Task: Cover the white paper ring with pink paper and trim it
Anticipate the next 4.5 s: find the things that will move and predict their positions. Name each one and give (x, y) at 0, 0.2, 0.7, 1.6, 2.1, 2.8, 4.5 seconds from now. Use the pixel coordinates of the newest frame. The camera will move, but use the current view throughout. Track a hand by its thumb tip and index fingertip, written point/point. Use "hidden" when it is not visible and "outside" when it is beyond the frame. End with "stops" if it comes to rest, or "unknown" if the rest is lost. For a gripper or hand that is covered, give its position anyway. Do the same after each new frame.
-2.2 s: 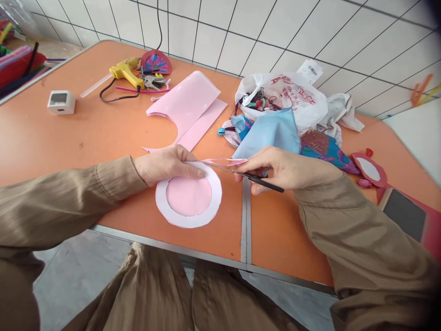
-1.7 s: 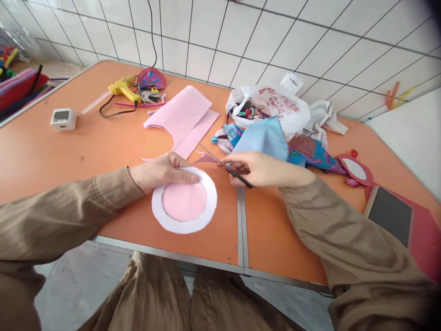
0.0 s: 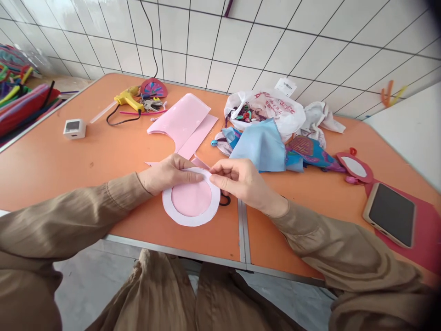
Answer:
white paper ring with pink backing: (191, 197) (191, 198) (194, 196) (208, 162) (203, 171) (193, 192) (189, 185)
left hand: (208, 181)/(203, 185) (207, 183)/(202, 187) (209, 183)/(202, 184) (200, 163)/(199, 167) (199, 154)/(201, 162) (210, 170)/(197, 179) (201, 159)/(188, 172)
right hand: (206, 178)/(210, 182) (206, 182)/(214, 185) (206, 179)/(215, 183) (228, 154)/(233, 162) (222, 162)/(227, 169) (211, 177)/(219, 183) unknown

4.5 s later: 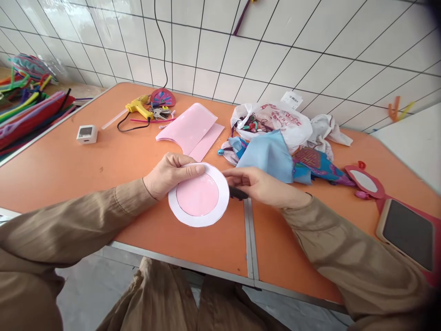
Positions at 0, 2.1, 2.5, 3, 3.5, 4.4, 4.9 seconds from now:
white paper ring with pink backing: (198, 195) (198, 200) stops
black-handled scissors: hidden (246, 188) (240, 188) stops
left hand: (212, 170)/(198, 181) (213, 180)/(208, 187) (217, 181)/(203, 190) (218, 181)/(213, 187) stops

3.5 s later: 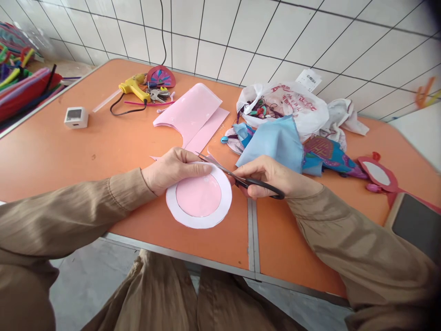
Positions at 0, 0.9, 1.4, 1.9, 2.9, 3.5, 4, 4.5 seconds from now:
white paper ring with pink backing: (199, 195) (199, 194) (199, 195) (199, 195) (200, 194) (199, 196) (200, 204) (203, 197)
black-handled scissors: (243, 181) (243, 180) (242, 179) (238, 179) (230, 178) (228, 184) (225, 191) (225, 191)
left hand: (220, 170)/(214, 176) (220, 169)/(214, 177) (218, 168)/(215, 175) (220, 173)/(216, 177) (221, 170)/(200, 179) (219, 172)/(204, 180) (221, 183)/(205, 192) (222, 177)/(210, 184)

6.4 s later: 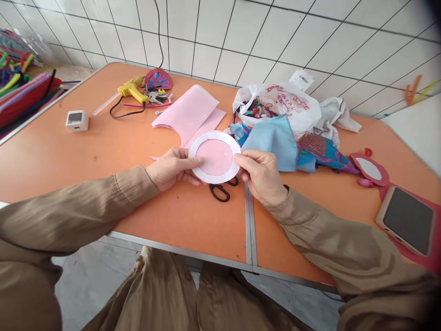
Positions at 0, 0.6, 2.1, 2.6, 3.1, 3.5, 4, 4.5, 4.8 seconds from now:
white paper ring with pink backing: (214, 157) (213, 159) (205, 167) (209, 163) (214, 154) stops
left hand: (211, 161)/(208, 167) (208, 150)/(205, 160) (207, 148)/(205, 157) (206, 145)/(210, 154) (216, 167)/(215, 169) (213, 166)/(216, 167) stops
right hand: (231, 155)/(241, 172) (231, 158)/(240, 176) (224, 164)/(236, 183) (228, 160)/(237, 176) (233, 154)/(241, 171) (230, 153)/(242, 171) (231, 156)/(239, 171) stops

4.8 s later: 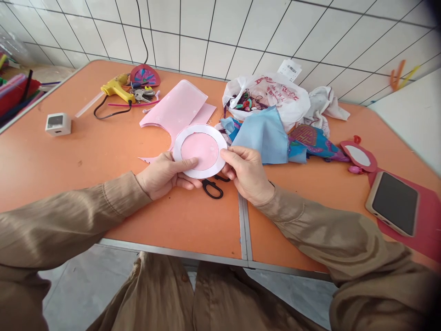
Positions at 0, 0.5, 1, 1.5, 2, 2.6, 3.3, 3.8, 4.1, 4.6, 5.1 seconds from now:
left hand: (202, 161)/(204, 163) (203, 161)/(203, 164) (204, 161)/(203, 164) (203, 158)/(202, 162) (199, 153)/(201, 169) (206, 163)/(203, 166) (196, 144)/(193, 160) (194, 142)/(192, 153) stops

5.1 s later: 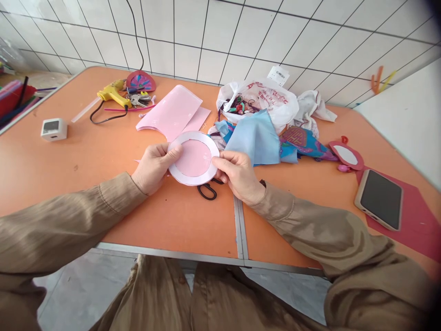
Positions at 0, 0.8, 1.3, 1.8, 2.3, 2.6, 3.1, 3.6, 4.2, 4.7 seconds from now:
white paper ring with pink backing: (194, 158) (198, 151) (198, 151) (196, 152) (196, 153) (198, 157) (199, 158) (196, 162) (193, 168) (192, 170)
left hand: (187, 144)/(187, 155) (200, 164)/(196, 167) (203, 170)/(199, 169) (203, 167)/(198, 171) (203, 169)/(196, 168) (203, 173)/(196, 176) (203, 172)/(196, 178) (196, 157)/(193, 165) (192, 151)/(191, 161) (191, 149)/(190, 162)
right hand: (211, 159)/(220, 172) (215, 156)/(222, 170) (215, 155)/(221, 170) (213, 157)/(221, 172) (213, 156)/(218, 170) (216, 153)/(223, 169) (215, 154)/(229, 171) (213, 158)/(227, 174) (210, 161)/(225, 179) (208, 163)/(224, 180)

